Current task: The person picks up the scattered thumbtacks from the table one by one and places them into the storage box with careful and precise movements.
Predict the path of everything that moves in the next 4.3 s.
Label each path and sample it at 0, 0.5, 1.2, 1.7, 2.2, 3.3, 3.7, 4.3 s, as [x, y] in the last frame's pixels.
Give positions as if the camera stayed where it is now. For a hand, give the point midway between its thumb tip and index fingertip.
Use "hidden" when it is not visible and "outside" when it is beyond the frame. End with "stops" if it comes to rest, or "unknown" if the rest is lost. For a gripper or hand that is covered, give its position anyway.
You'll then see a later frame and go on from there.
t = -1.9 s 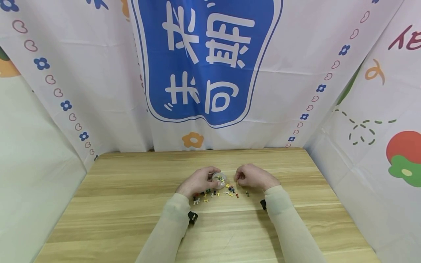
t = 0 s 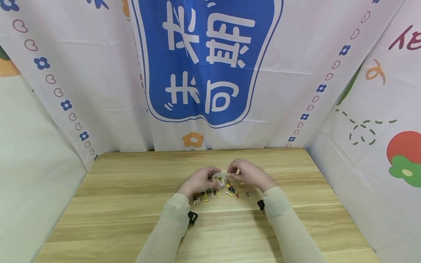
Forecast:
yellow thumbtack: [242, 183] [242, 183] [240, 183] [236, 177] [227, 174] [221, 178] hidden hidden
right hand: [224, 175] [233, 179] [235, 184] [231, 177] [223, 175] [216, 180] [222, 179] [234, 184]

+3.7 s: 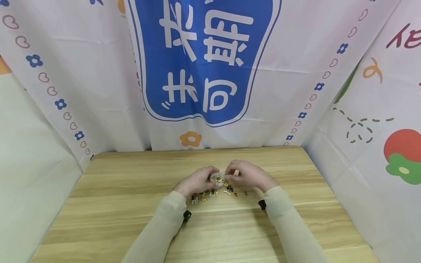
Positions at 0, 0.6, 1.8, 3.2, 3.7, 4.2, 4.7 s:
green thumbtack: [246, 193] [246, 193] [245, 191] [224, 173] [220, 176] hidden hidden
right hand: [221, 178] [232, 183] [239, 189] [219, 175] [213, 176] [219, 177] [225, 184]

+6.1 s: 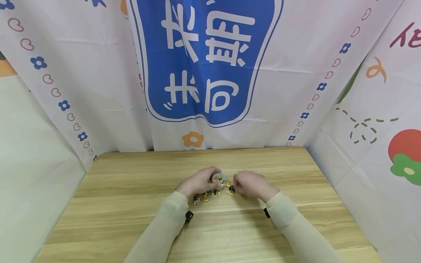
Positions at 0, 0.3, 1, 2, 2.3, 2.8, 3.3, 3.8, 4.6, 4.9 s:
red thumbtack: [236, 188] [233, 182] [223, 176] hidden hidden hidden hidden hidden hidden hidden
blue thumbtack: [234, 191] [234, 191] [234, 191] [234, 191] [234, 191] [234, 191] [235, 190] [233, 185] [224, 180] [223, 180]
right hand: [232, 188] [229, 182] [218, 176] [224, 179] [225, 185] [228, 192] [230, 192] [228, 187] [218, 181] [218, 180]

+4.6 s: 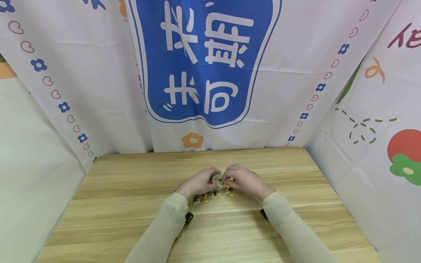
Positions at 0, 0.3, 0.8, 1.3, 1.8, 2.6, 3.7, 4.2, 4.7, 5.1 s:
green thumbtack: [232, 189] [232, 189] [232, 189] [232, 189] [230, 189] [231, 189] [228, 183] [223, 179] [220, 178] hidden
right hand: [218, 182] [218, 181] [224, 183] [225, 191] [224, 192] [224, 191] [224, 184] [217, 179] [216, 177] [223, 180]

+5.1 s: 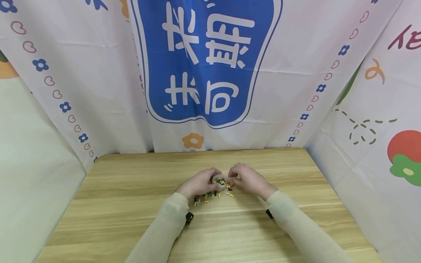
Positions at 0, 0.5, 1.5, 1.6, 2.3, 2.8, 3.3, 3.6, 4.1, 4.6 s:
red thumbtack: [232, 187] [232, 186] [231, 186] [231, 183] [225, 177] [222, 180] hidden hidden hidden hidden
right hand: [224, 180] [226, 186] [227, 185] [227, 184] [220, 177] [218, 179] [223, 186] [224, 192] stops

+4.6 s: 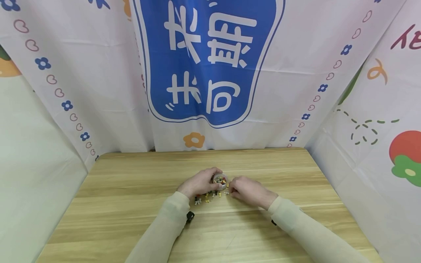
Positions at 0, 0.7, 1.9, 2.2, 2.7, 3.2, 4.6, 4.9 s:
yellow thumbtack: [232, 194] [228, 180] hidden hidden hidden hidden hidden hidden
black thumbtack: [231, 189] [231, 189] [231, 189] [231, 188] [231, 189] [233, 192] [227, 179] [224, 178]
right hand: [225, 194] [222, 181] [223, 186] [225, 188] [225, 190] [227, 193] [223, 180] [219, 179]

